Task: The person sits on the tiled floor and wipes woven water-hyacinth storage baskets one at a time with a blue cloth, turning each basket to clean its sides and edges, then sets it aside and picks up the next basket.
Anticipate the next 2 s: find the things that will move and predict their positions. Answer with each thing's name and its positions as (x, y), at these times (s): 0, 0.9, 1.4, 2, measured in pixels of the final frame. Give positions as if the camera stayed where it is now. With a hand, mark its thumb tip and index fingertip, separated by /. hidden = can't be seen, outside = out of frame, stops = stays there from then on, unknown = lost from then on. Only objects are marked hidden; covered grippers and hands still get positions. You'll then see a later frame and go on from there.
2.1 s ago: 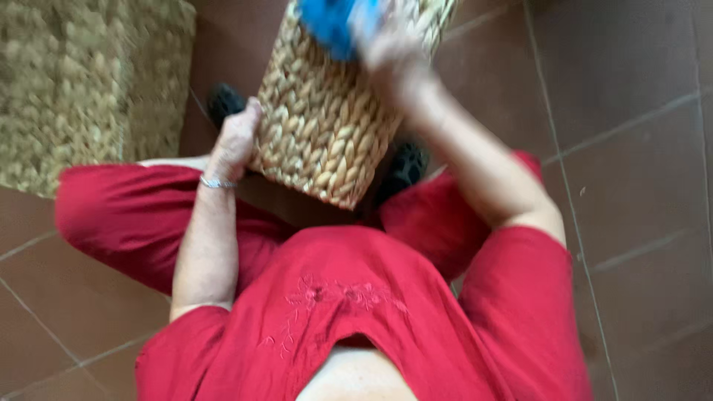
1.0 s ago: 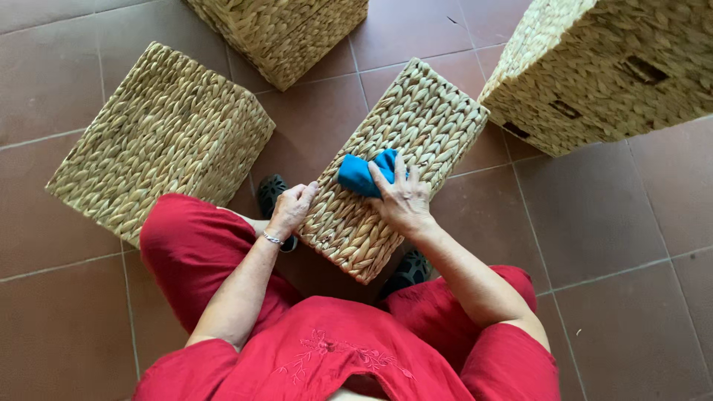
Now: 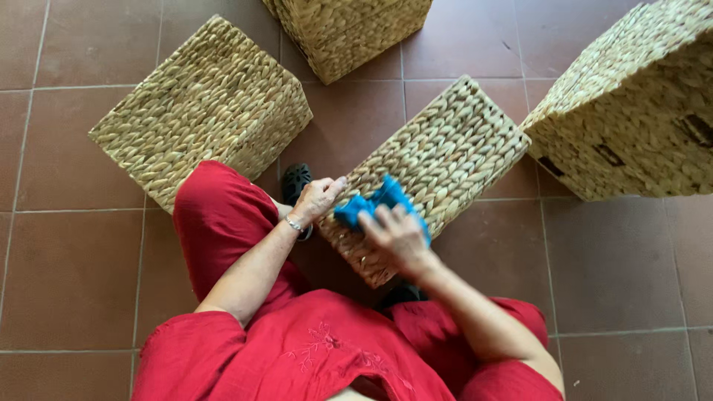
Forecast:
blue cloth: (379, 206) (393, 180) (400, 174) (339, 223)
left hand: (344, 180)/(336, 191) (353, 171)/(347, 181) stops
right hand: (379, 231)/(366, 212) (403, 191)/(421, 165) (430, 174)/(420, 162) (353, 244)/(358, 209)

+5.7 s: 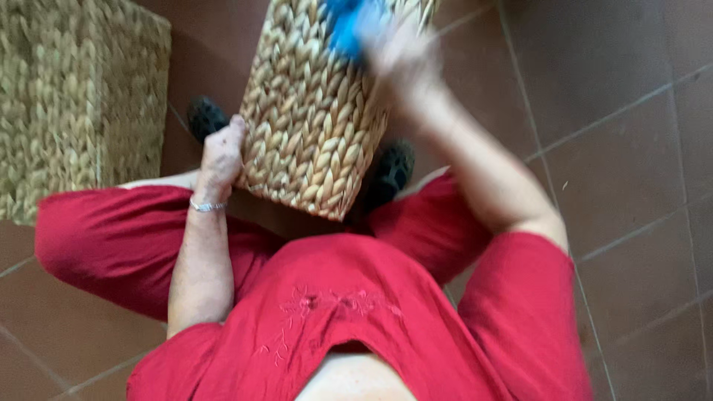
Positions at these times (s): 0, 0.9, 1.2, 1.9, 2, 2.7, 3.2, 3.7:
blue cloth: (351, 25) (294, 49) (292, 47) (307, 25) (310, 29) (288, 78) (292, 92) (288, 107)
woven water-hyacinth basket: (325, 100) (323, 56) stops
left hand: (239, 122)/(256, 130) (292, 78)/(283, 53) (301, 83)/(269, 37) (330, 83)/(282, 13) (331, 90)/(283, 14) (284, 58)/(278, 40) (279, 80)/(278, 70) (289, 108)/(288, 90)
right hand: (356, 65)/(334, 28) (300, 67)/(304, 11) (316, 25)/(307, 25) (311, 53)/(309, 27) (318, 43)/(311, 28) (300, 77)/(298, 69) (302, 96)/(299, 70) (304, 121)/(288, 66)

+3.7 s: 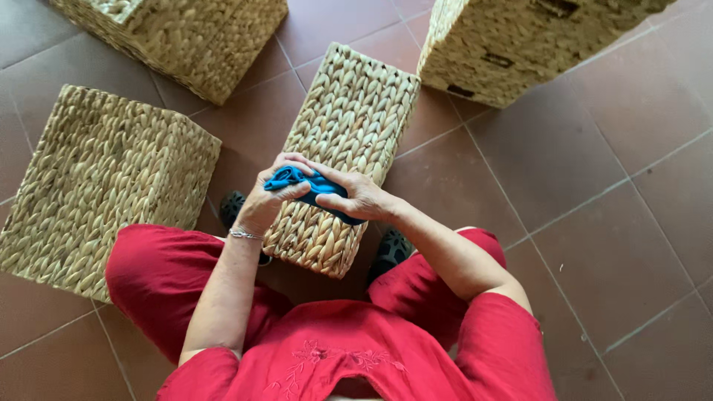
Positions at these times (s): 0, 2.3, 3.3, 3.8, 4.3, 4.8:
blue cloth: (310, 188) (383, 108) (512, 112) (439, 88) (381, 70) (418, 8)
woven water-hyacinth basket: (342, 158) (335, 186) (355, 154) (348, 120) (342, 125) (360, 136)
left hand: (310, 188)/(310, 175) (273, 190)/(276, 202) (296, 118)/(300, 132) (235, 96)/(259, 97) (257, 89)/(268, 113) (293, 105)/(300, 123)
right hand: (321, 199)/(311, 161) (394, 131)/(382, 104) (529, 85)/(534, 73) (441, 121)/(462, 77) (388, 112)/(391, 68) (416, 41)/(442, 8)

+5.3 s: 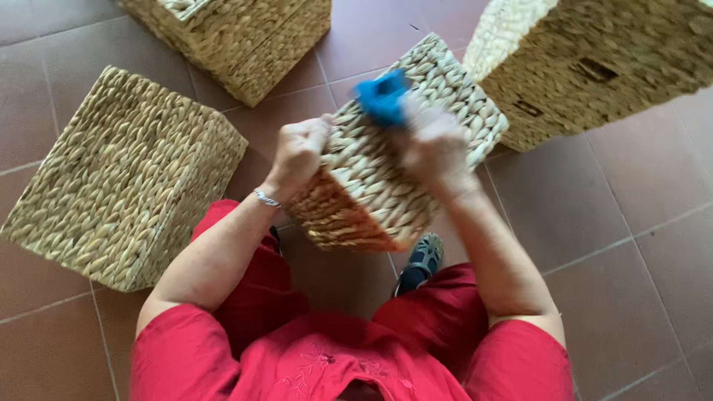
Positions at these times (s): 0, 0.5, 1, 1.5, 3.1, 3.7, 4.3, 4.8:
blue cloth: (383, 99) (366, 118) (477, 59) (397, 81) hidden (344, 148) (345, 162) (453, 94)
woven water-hyacinth basket: (384, 150) (390, 139) (390, 154) (380, 141) (361, 183) (376, 186) (383, 147) (362, 144)
left hand: (329, 116)/(330, 144) (324, 100)/(325, 132) (329, 114)/(332, 140) (316, 101)/(323, 125) (286, 128)/(287, 150) (293, 130)/(289, 158) (298, 108)/(303, 134) (293, 99)/(298, 125)
right hand: (402, 128)/(413, 102) (381, 150)/(400, 129) (466, 77)/(490, 67) (417, 97)/(424, 88) unknown

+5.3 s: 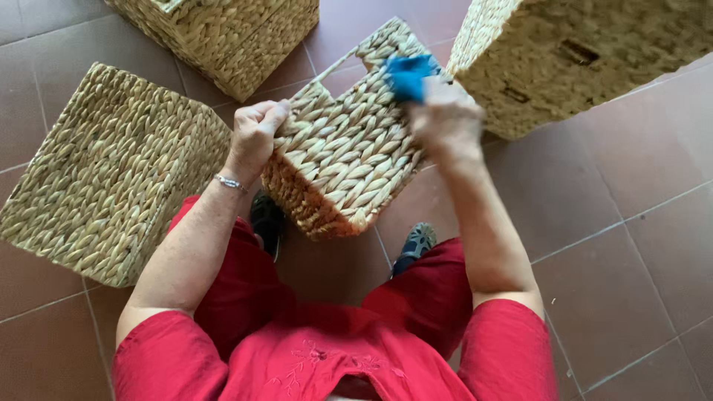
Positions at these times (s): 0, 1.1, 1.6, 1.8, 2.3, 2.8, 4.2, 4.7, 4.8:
blue cloth: (410, 78) (383, 98) (450, 67) (411, 84) (426, 59) (288, 158) (427, 162) (350, 167) (368, 151)
woven water-hyacinth basket: (351, 136) (360, 136) (358, 137) (359, 136) (361, 154) (369, 136) (337, 208) (342, 175) (344, 175)
left hand: (287, 102)/(290, 125) (294, 97)/(298, 120) (293, 107)/(299, 121) (288, 102)/(291, 123) (286, 131)/(291, 141) (275, 118)/(281, 128) (345, 110)/(345, 128) (282, 128)/(281, 147) (281, 135)/(283, 146)
right hand: (417, 102)/(431, 93) (385, 135)/(397, 120) (440, 90)/(464, 82) (415, 116)/(430, 108) (426, 87)/(449, 76) (325, 174)/(318, 153) (422, 176)/(428, 152) (359, 202)/(375, 168) (366, 179)/(381, 158)

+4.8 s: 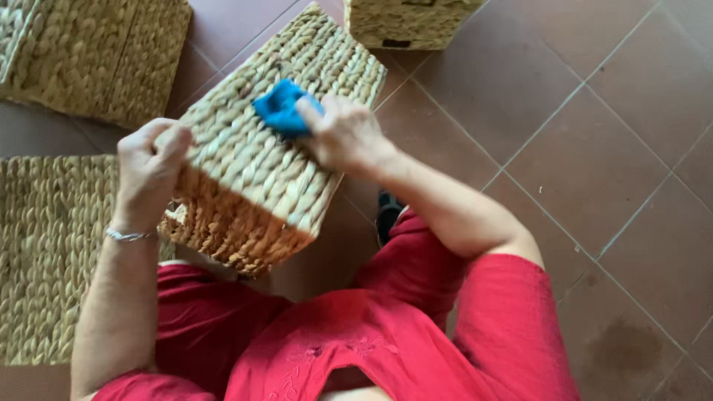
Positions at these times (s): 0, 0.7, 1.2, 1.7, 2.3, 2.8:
blue cloth: (286, 108) (256, 95) (217, 145) (346, 23) (248, 98) (386, 60)
woven water-hyacinth basket: (273, 145) (275, 140) (267, 132) (276, 141) (273, 157) (270, 144)
left hand: (178, 131)/(188, 143) (183, 149)/(198, 163) (175, 147)/(194, 161) (171, 167)/(184, 168) (157, 186)/(169, 188) (148, 174)/(167, 180)
right hand: (300, 139)/(304, 110) (282, 118)/(271, 94) (260, 160)/(236, 129) (346, 45)/(358, 23) (282, 107)/(284, 92) (376, 32)/(374, 41)

